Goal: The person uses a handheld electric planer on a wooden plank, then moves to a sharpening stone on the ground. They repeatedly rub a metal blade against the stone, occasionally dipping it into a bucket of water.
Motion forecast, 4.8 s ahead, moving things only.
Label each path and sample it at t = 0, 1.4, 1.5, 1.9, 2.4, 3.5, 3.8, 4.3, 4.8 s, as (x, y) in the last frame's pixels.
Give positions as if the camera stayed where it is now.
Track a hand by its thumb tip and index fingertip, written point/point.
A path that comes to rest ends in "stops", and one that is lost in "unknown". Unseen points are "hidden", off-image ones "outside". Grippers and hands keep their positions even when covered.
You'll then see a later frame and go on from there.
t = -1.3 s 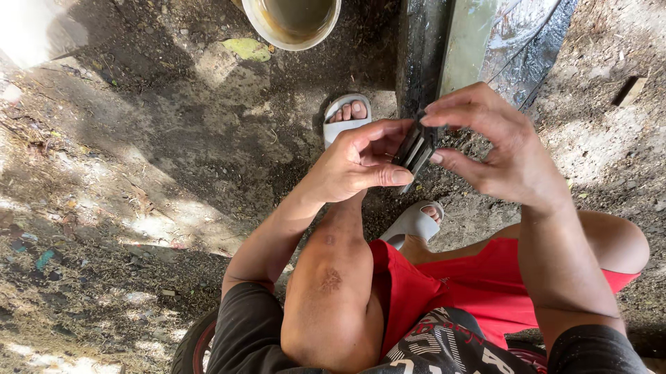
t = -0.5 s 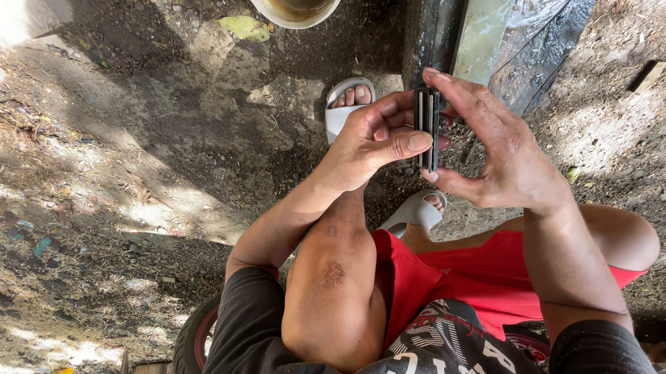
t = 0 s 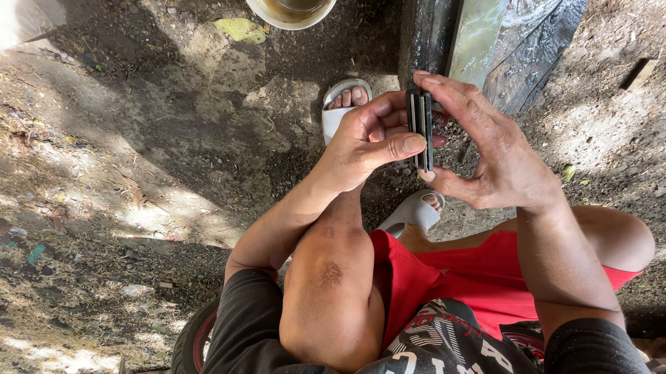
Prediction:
black blade holder with planer blades: (420, 129) (427, 138) (426, 138) (427, 135) (428, 120) (390, 78) (392, 86) (382, 82) (395, 91)
left hand: (414, 142)/(429, 101) (424, 165)/(434, 112) (423, 162)/(434, 110) (423, 162)/(433, 109) (429, 146)/(436, 94) (417, 81)/(413, 65) (431, 108)/(410, 61) (415, 99)/(402, 56) (405, 89)/(406, 57)
right hand: (425, 177)/(429, 86) (437, 202)/(446, 94) (440, 185)/(454, 97) (443, 147)/(451, 144) (450, 138)/(455, 123) (392, 121)/(406, 109) (399, 107)/(391, 115) (392, 110)/(392, 101) (399, 129)/(403, 109)

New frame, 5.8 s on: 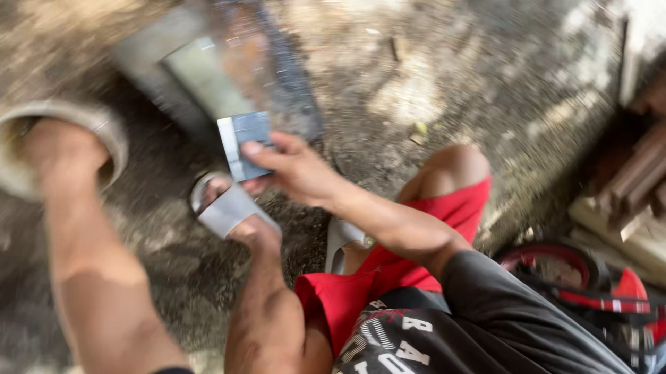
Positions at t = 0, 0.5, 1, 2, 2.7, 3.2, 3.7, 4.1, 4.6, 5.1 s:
black blade holder with planer blades: (248, 145) (206, 78) (310, 74) (299, 110) (263, 142) (253, 126) (260, 139) (250, 125) (220, 72) (259, 135)
gray-green sharpening stone: (211, 83) (211, 83) (211, 83) (234, 122) (210, 127) stops
left hand: (99, 123)/(102, 118) (272, 123)/(264, 105) (296, 143)/(212, 99) (275, 163)/(234, 130) (266, 165)/(251, 137) (251, 151)/(236, 119) (241, 140)/(230, 110) (247, 135)/(230, 103) (240, 123)/(223, 94) (248, 136)/(232, 102)
right hand: (252, 146)/(241, 144) (239, 94)/(208, 103) (302, 81)/(301, 67) (304, 123)/(309, 93) (276, 166)/(271, 131) (262, 140)/(255, 110) (256, 140)/(249, 105) (251, 131)/(244, 97) (242, 104)/(237, 75) (252, 128)/(245, 101)

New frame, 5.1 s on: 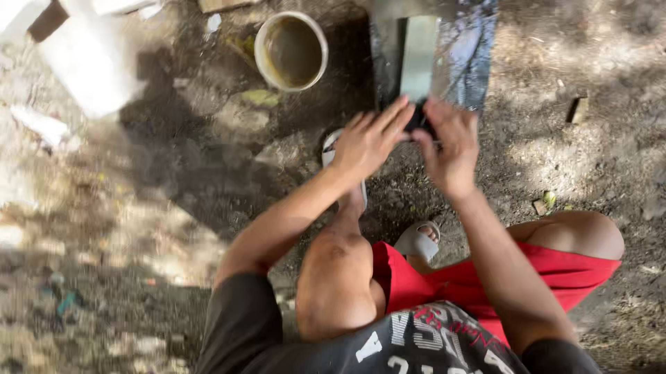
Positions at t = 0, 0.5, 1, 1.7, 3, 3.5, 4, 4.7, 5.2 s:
black blade holder with planer blades: (416, 118) (417, 98) (420, 71) (422, 79) (416, 137) (420, 89) (424, 78) (416, 134) (414, 95)
left hand: (405, 116)/(413, 83) (402, 107)/(410, 80) (402, 105)/(413, 78) (403, 102)/(412, 78) (398, 134)/(410, 106) (403, 164)/(405, 98) (407, 111)/(417, 73) (397, 127)/(410, 102) (395, 109)/(406, 82)
right hand: (416, 110)/(429, 84) (418, 102)/(428, 80) (423, 98)/(430, 79) (424, 95)/(429, 80) (414, 132)/(430, 107) (429, 108)/(436, 82) (431, 103)/(439, 81) (426, 131)/(434, 104) (423, 115)/(431, 90)

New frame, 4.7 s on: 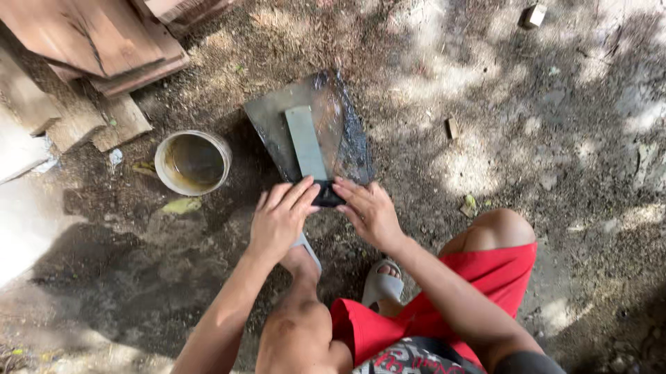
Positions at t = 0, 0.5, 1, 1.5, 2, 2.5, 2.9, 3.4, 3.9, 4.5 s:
black blade holder with planer blades: (326, 193) (313, 162) (299, 131) (313, 166) (320, 185) (311, 155) (318, 153) (314, 130) (327, 169) (321, 145)
left hand: (309, 193)/(311, 170) (301, 178)/(301, 155) (289, 167)/(292, 144) (292, 175)/(301, 152) (299, 182)/(306, 159) (298, 175)/(302, 156) (306, 173)/(311, 151) (305, 163)/(311, 141) (306, 171)/(313, 148) (315, 168)/(313, 146)
right hand: (333, 188)/(329, 165) (327, 176)/(324, 155) (322, 161)/(319, 142) (325, 170)/(321, 151) (324, 176)/(321, 156) (326, 166)/(322, 153) (332, 168)/(328, 152) (333, 156)/(330, 140) (336, 165)/(334, 147) (332, 163)/(331, 147)

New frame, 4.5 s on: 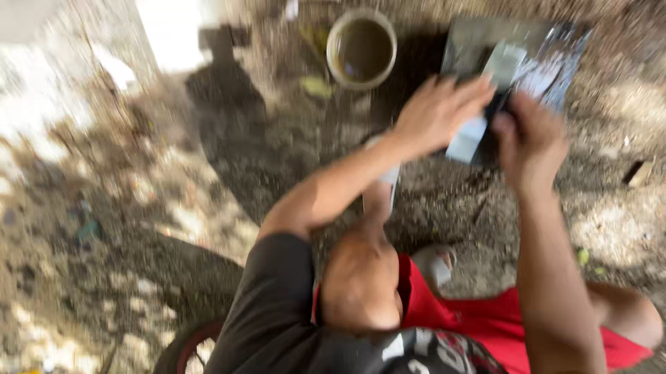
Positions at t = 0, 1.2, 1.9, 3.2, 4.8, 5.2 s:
black blade holder with planer blades: (496, 104) (476, 154) (496, 77) (491, 78) (480, 106) (483, 107)
left hand: (469, 125)/(487, 101) (461, 143)/(476, 124) (472, 114)/(492, 77) (462, 115)/(480, 89) (452, 141)/(470, 117) (463, 127)/(474, 106)
right hand: (493, 129)/(508, 112) (480, 148)/(498, 131) (488, 121)/(504, 99) (482, 127)/(502, 103) (482, 129)/(496, 114) (492, 134)/(499, 119)

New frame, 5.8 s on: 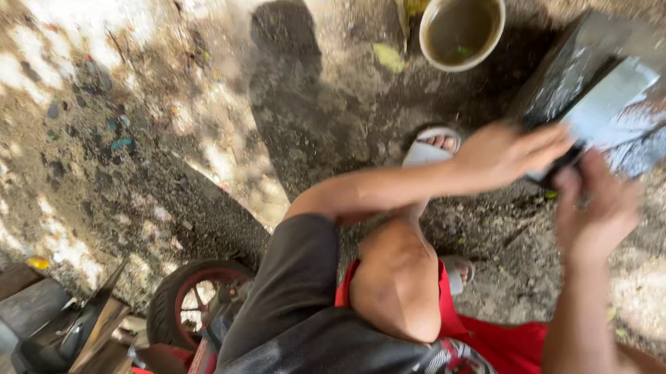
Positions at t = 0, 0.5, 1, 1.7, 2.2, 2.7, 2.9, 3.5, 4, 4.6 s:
black blade holder with planer blades: (562, 159) (541, 189) (558, 163) (534, 175) (570, 125) (539, 139) (555, 120) (583, 92) (558, 135) (572, 108)
gray-green sharpening stone: (598, 112) (598, 112) (598, 112) (598, 112) (598, 112) (598, 112) (598, 112) (583, 139) (615, 98) (615, 98)
left hand: (530, 149)/(571, 138) (543, 167)/(568, 152) (550, 144)/(576, 134) (518, 163)/(553, 140) (548, 141)/(576, 101) (556, 140)/(564, 96) (553, 141)/(561, 100) (578, 116)/(587, 75) (552, 143)/(558, 121) (577, 129)/(583, 86)
right hand: (576, 178)/(591, 160) (561, 184)/(579, 168) (571, 172)/(589, 158) (561, 175)/(574, 159) (570, 156)/(595, 137) (553, 155)/(582, 136) (554, 154)/(577, 136) (539, 165)/(614, 133) (541, 167)/(598, 138) (569, 143)/(598, 120)

